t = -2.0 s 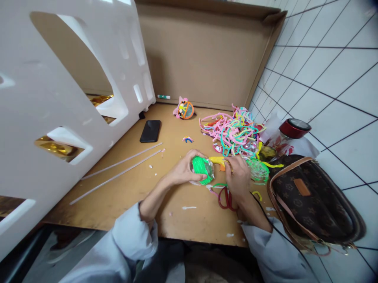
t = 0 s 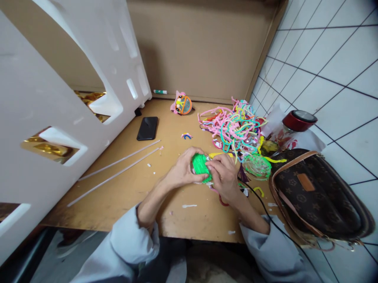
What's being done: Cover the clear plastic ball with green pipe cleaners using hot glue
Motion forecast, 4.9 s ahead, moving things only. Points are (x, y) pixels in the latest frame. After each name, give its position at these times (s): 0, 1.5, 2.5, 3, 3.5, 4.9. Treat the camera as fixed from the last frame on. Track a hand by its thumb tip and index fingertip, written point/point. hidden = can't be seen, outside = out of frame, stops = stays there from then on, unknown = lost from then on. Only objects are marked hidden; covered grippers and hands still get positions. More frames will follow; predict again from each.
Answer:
right hand: (210, 165)/(204, 166) (232, 157)/(232, 162) (213, 167)/(214, 173) (213, 150)/(213, 156) (240, 139)/(233, 136) (271, 56)/(268, 46)

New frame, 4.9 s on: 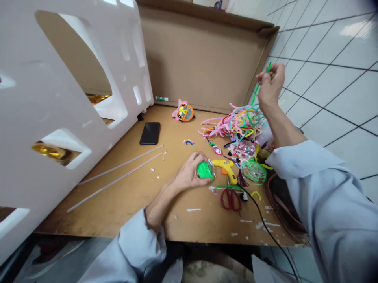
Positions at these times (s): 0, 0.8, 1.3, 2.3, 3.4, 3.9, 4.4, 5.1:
long green pipe cleaner: (256, 94) (222, 92) (231, 274) (209, 184) (208, 186) (208, 188) (211, 190) (211, 188)
right hand: (266, 79)/(264, 72) (251, 59)/(242, 49) (185, 193)/(184, 198) (211, 165)/(204, 161) (213, 167)/(207, 165) stops

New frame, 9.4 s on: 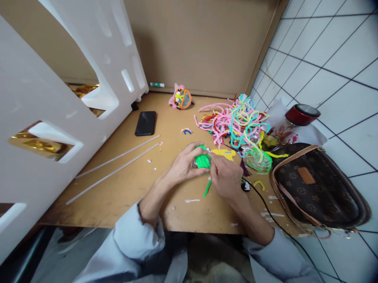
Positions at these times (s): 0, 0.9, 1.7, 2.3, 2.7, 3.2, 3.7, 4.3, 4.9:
long green pipe cleaner: (209, 185) (208, 184) (208, 185) (208, 184) (217, 195) (235, 173) (223, 180) (223, 177) (223, 175)
yellow hot glue gun: (226, 153) (226, 153) (226, 153) (226, 153) (226, 153) (226, 153) (222, 155) (238, 145) (231, 148)
left hand: (210, 171)/(208, 156) (209, 170)/(205, 152) (208, 169)/(207, 151) (209, 170)/(208, 155) (207, 168)/(206, 151) (204, 166)/(202, 149) (203, 165)/(201, 148) (204, 166)/(201, 147) (203, 165)/(198, 146)
right hand: (214, 160)/(208, 155) (211, 160)/(207, 154) (210, 161)/(207, 154) (214, 164)/(212, 170) (213, 171)/(210, 175) (227, 156)/(226, 168) (222, 162)/(230, 158) (230, 155)/(253, 139) (228, 156)/(236, 151)

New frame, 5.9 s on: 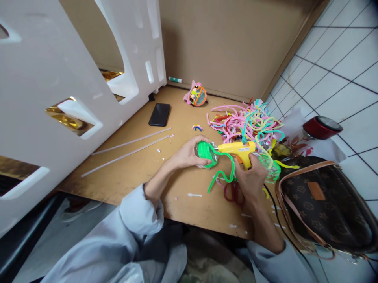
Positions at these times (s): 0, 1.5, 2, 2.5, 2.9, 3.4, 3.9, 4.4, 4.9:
long green pipe cleaner: (232, 175) (230, 175) (230, 179) (222, 170) (217, 176) (214, 176) stops
left hand: (210, 163)/(210, 145) (211, 163)/(209, 144) (210, 162)/(211, 147) (208, 156)/(212, 148) (207, 157)/(211, 149) (206, 158)/(211, 150) (208, 159)/(211, 151) (209, 158)/(212, 151) (210, 155)/(211, 150)
right hand: (235, 157)/(241, 162) (241, 159)/(241, 165) (239, 161)/(239, 156) (216, 162)/(214, 166) (219, 163)/(215, 169) (218, 166)/(211, 168) (217, 167)/(209, 170) stops

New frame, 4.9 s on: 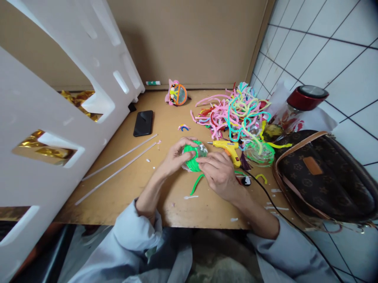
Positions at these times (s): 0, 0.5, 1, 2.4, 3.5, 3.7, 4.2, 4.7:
long green pipe cleaner: (201, 175) (201, 176) (202, 176) (201, 176) (202, 177) (202, 176) (203, 175) (211, 181)
right hand: (202, 166)/(195, 168) (202, 167)/(194, 168) (203, 165)/(196, 168) (202, 166)/(197, 167) (204, 166)/(196, 168) (204, 166)/(197, 168) (204, 166)/(195, 168) (202, 167)/(204, 170)

